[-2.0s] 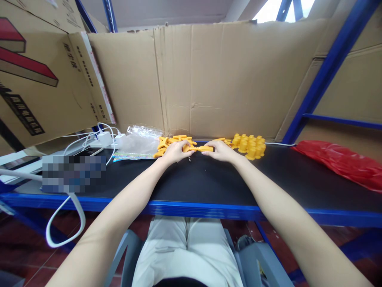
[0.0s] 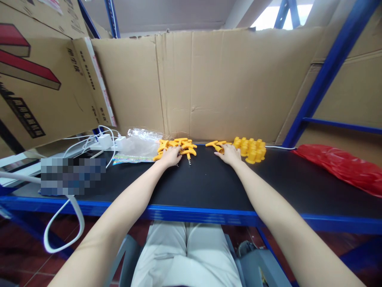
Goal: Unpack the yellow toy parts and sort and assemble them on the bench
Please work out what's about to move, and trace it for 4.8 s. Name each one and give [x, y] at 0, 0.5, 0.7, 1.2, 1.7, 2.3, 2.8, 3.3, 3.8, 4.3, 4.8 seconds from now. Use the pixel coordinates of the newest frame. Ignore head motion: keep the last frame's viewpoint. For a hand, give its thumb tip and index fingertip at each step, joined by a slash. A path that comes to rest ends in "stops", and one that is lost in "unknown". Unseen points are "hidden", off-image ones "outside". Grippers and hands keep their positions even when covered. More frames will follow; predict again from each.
yellow T-handle corkscrew: hidden [175, 144] [175, 143] [186, 158] [188, 158] [188, 150] stops
yellow plastic corkscrew sleeve: hidden hidden hidden hidden hidden [216, 156] [214, 154] [211, 152] [205, 152] stops
left hand: [181, 156]/[183, 151] [174, 140]/[178, 140] [175, 135]/[177, 137] [185, 140]/[184, 142] [190, 150]/[187, 148] [193, 151]/[190, 153] [184, 156]/[184, 153] [184, 155]/[184, 152] [189, 156]/[188, 151] stops
right hand: [216, 152]/[220, 147] [242, 140]/[240, 137] [242, 146]/[240, 142] unknown

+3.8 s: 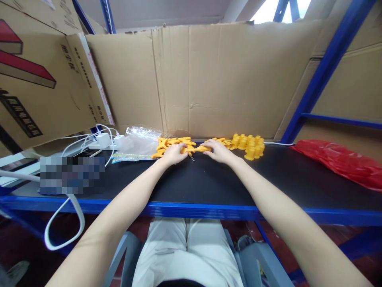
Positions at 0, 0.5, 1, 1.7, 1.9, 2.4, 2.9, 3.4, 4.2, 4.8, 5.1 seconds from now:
yellow T-handle corkscrew: [189, 149] [187, 149] [186, 149] [185, 149] [186, 149] [186, 149] [186, 149] [186, 149] [186, 148] [215, 122] [206, 133]
yellow plastic corkscrew sleeve: [204, 149] [201, 149] [201, 148] [201, 148] [201, 148] [200, 148] [201, 149] [200, 148] [200, 148] [229, 130] [217, 140]
right hand: [204, 152]/[199, 147] [205, 154]/[202, 144] [203, 150]/[204, 145] [203, 151]/[204, 147] [203, 151]/[204, 148] [203, 147]/[204, 151] [203, 145]/[205, 153] [203, 143]/[204, 152] [202, 148]/[203, 148] [225, 132]/[230, 128] [217, 143]/[214, 137]

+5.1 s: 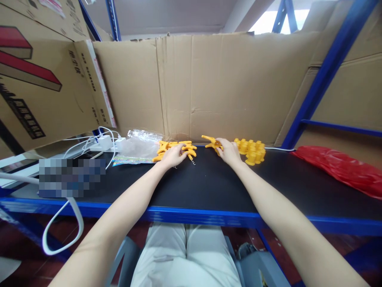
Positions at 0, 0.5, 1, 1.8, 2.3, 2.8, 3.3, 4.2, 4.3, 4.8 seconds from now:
yellow T-handle corkscrew: [208, 139] [206, 146] [205, 146] [206, 146] [206, 146] [206, 146] [206, 146] [206, 146] [206, 146] hidden
yellow plastic corkscrew sleeve: [218, 144] [213, 151] [212, 151] [214, 149] [213, 149] [212, 151] [212, 151] hidden hidden hidden
yellow T-handle corkscrew: hidden hidden hidden [178, 132] [187, 141] [183, 160] [181, 169] [185, 164] stops
left hand: [187, 153]/[186, 148] [178, 155]/[180, 152] [181, 155]/[183, 153] [176, 148]/[181, 140] [182, 145]/[184, 143] [187, 145]/[186, 148] [189, 155]/[188, 156] [187, 161]/[185, 161] [187, 162]/[185, 161] [187, 165]/[185, 164]
right hand: [218, 147]/[215, 141] [215, 155]/[211, 147] [215, 155]/[213, 147] [212, 154]/[217, 149] [212, 154]/[216, 148] [234, 145]/[236, 142] unknown

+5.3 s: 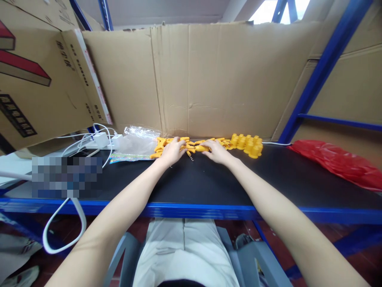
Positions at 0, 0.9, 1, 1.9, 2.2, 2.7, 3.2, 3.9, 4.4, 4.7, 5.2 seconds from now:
right hand: [203, 152]/[198, 147] [203, 151]/[196, 146] [202, 152]/[196, 146] [203, 145]/[201, 144] [203, 142]/[205, 152] [201, 151]/[201, 144] [202, 148]/[201, 147] [202, 148]/[202, 148] [202, 143]/[204, 151] [203, 140]/[203, 152] [203, 140]/[202, 153]

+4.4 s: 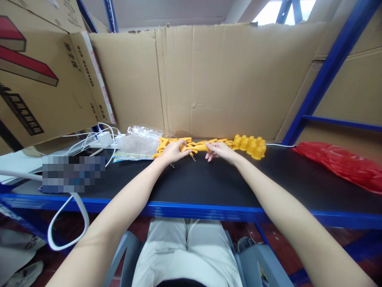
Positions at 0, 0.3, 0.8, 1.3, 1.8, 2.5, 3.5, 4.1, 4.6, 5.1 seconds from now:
yellow T-handle corkscrew: [188, 148] [189, 148] [189, 148] [189, 148] [189, 148] [189, 147] [201, 141] [207, 140] stops
left hand: [191, 150]/[186, 146] [192, 151]/[187, 146] [191, 151]/[187, 147] [191, 151]/[186, 146] [191, 151]/[186, 147] [191, 151]/[188, 141] [185, 151]/[186, 143] [183, 151]/[186, 151] [183, 157]/[187, 156] [182, 144]/[185, 140]
right hand: [204, 143]/[206, 152] [205, 140]/[205, 153] [206, 140]/[205, 153] [204, 148]/[203, 146] [204, 146]/[203, 149] [204, 145]/[204, 147] [211, 150]/[209, 146] [210, 150]/[210, 146] [209, 151]/[207, 150] [224, 140]/[221, 136]

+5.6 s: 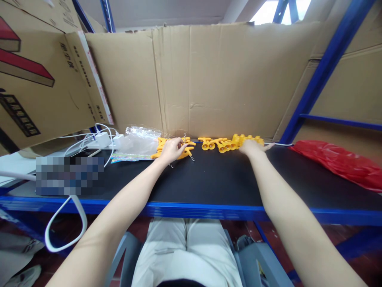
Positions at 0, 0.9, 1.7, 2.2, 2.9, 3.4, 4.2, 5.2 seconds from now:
yellow plastic corkscrew sleeve: hidden [218, 155] [208, 152] [203, 150] stops
left hand: [187, 145]/[184, 145] [187, 158]/[187, 158] [188, 158]/[186, 158] [188, 151]/[188, 149] stops
right hand: [238, 144]/[242, 139] [214, 160]/[215, 153] [208, 157]/[206, 152] [202, 155]/[199, 150] [201, 154]/[199, 148] [204, 144]/[204, 151] [206, 142]/[204, 153] [204, 144]/[208, 151]

